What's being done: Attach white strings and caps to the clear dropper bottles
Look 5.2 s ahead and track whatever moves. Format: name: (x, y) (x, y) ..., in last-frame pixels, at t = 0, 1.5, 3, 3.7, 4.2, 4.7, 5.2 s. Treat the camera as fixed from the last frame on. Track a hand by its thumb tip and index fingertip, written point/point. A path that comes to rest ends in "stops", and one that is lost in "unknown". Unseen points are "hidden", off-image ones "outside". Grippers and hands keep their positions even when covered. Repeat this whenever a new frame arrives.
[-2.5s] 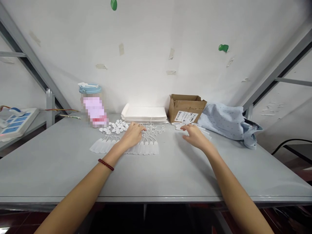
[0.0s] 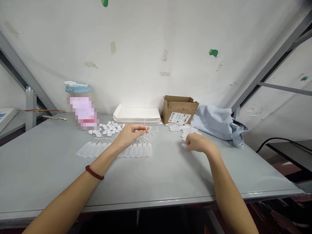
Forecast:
clear dropper bottle: (186, 146) (154, 138) (155, 147) (154, 148) (156, 147) (155, 147) (154, 148)
left hand: (147, 131)/(149, 131) (151, 131)/(151, 135) (157, 153)/(157, 142) (156, 153)/(155, 144) (157, 152)/(158, 141) (156, 152)/(156, 143) (155, 153)/(155, 145)
right hand: (190, 149)/(187, 147) (154, 143)/(150, 134) (157, 146)/(156, 147) (156, 145)/(154, 146) (157, 140)/(157, 144) (158, 142)/(157, 146) (156, 146)/(155, 148)

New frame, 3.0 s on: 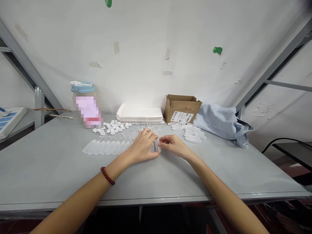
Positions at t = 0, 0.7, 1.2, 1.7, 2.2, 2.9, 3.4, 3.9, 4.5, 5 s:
left hand: (159, 151)/(159, 141) (158, 152)/(157, 142) (160, 150)/(161, 139) (158, 151)/(159, 141) (157, 151)/(157, 143) (158, 152)/(157, 144) (158, 153)/(157, 144) (158, 153)/(158, 145) (157, 153)/(158, 145) (136, 123)/(139, 127)
right hand: (159, 144)/(158, 146) (158, 144)/(156, 145) (159, 138)/(159, 143) (160, 140)/(159, 145) (159, 145)/(158, 147) (158, 147)/(158, 150) (158, 148)/(157, 147) (158, 149)/(156, 147) (158, 149)/(157, 148) (170, 134)/(170, 133)

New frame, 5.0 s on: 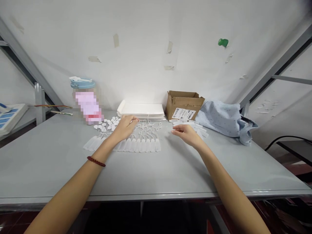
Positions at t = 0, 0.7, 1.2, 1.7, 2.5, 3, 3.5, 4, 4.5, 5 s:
clear dropper bottle: hidden hidden (190, 138) (177, 129) (161, 133) (158, 135) (156, 136) (159, 135) (162, 134) (162, 136)
white string: hidden hidden (146, 121) (147, 117) (151, 135) (153, 135) (158, 129) (160, 125) (164, 124) (163, 125)
left hand: (137, 120)/(140, 123) (152, 131)/(152, 136) (145, 117)/(148, 124) (145, 117)/(147, 115) (155, 130)/(155, 130) (157, 130)/(157, 135) (156, 130)/(156, 134) (159, 132)/(162, 128) (163, 141)/(164, 129) (164, 143)/(164, 130)
right hand: (172, 131)/(172, 130) (188, 136)/(187, 131) (196, 140)/(190, 138) (176, 131)/(174, 128) (161, 136)/(157, 126) (160, 138)/(154, 129) (157, 139)/(156, 132) (161, 135)/(160, 132) (163, 131)/(162, 128) (163, 133)/(163, 133)

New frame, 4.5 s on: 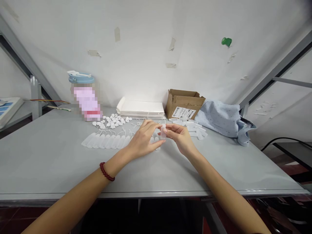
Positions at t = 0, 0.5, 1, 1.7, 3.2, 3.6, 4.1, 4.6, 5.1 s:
clear dropper bottle: (163, 133) (163, 134) (164, 140) (161, 144) (162, 145) (161, 145) (162, 142) (167, 144) (166, 144)
white string: (165, 122) (163, 124) (165, 130) hidden hidden hidden hidden hidden hidden
left hand: (163, 140)/(164, 128) (164, 141)/(164, 128) (166, 146)/(166, 136) (164, 150)/(162, 141) (164, 154)/(161, 139) (164, 155)/(161, 139) (166, 148)/(159, 134) (150, 119)/(149, 122) (150, 118)/(148, 122)
right hand: (164, 130)/(162, 127) (163, 132)/(163, 131) (165, 135)/(166, 139) (165, 141)/(165, 145) (165, 143)/(162, 141) (164, 143)/(162, 141) (165, 141)/(164, 137) (167, 153)/(163, 138) (168, 153)/(164, 138)

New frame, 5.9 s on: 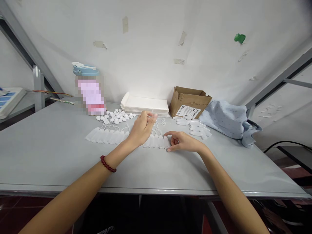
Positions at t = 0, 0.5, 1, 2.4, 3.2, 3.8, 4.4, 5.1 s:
clear dropper bottle: (195, 133) (195, 133) hidden (194, 133) (168, 128) (165, 127) stops
white string: hidden hidden hidden (156, 114) (160, 123) (158, 124) (158, 123) (161, 123)
left hand: (157, 114)/(154, 119) (150, 111)/(148, 116) (143, 124)/(150, 125) (148, 106)/(154, 117) (160, 125)/(158, 124) (160, 125)/(158, 123) (159, 124)/(157, 123) (161, 122)/(163, 122)
right hand: (167, 151)/(163, 138) (168, 153)/(163, 137) (177, 134)/(178, 126) (199, 136)/(194, 133) (170, 130)/(170, 127) (166, 133)/(164, 122) (167, 132)/(166, 120) (165, 133)/(165, 126)

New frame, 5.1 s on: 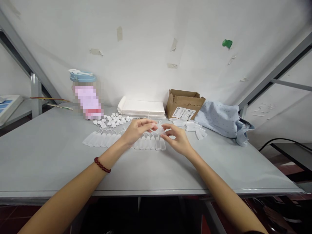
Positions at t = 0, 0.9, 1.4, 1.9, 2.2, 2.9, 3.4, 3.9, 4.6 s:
clear dropper bottle: (159, 130) (162, 132) (163, 129) (163, 133) stops
white string: (156, 125) (161, 122) (167, 120) (163, 122) (164, 123) (168, 122) hidden hidden hidden
left hand: (156, 125)/(158, 125) (158, 133)/(160, 130) (157, 132)/(161, 128) (163, 140)/(165, 125) (163, 141)/(166, 128) (162, 139)/(167, 130) (162, 139)/(166, 128) (164, 144)/(168, 126) (164, 142)/(167, 128)
right hand: (161, 135)/(160, 128) (161, 134)/(162, 129) (165, 130)/(165, 124) (165, 133)/(160, 128) (165, 132)/(159, 130) (164, 133)/(164, 132) (164, 129)/(162, 126) (159, 134)/(168, 130) (162, 135)/(163, 127)

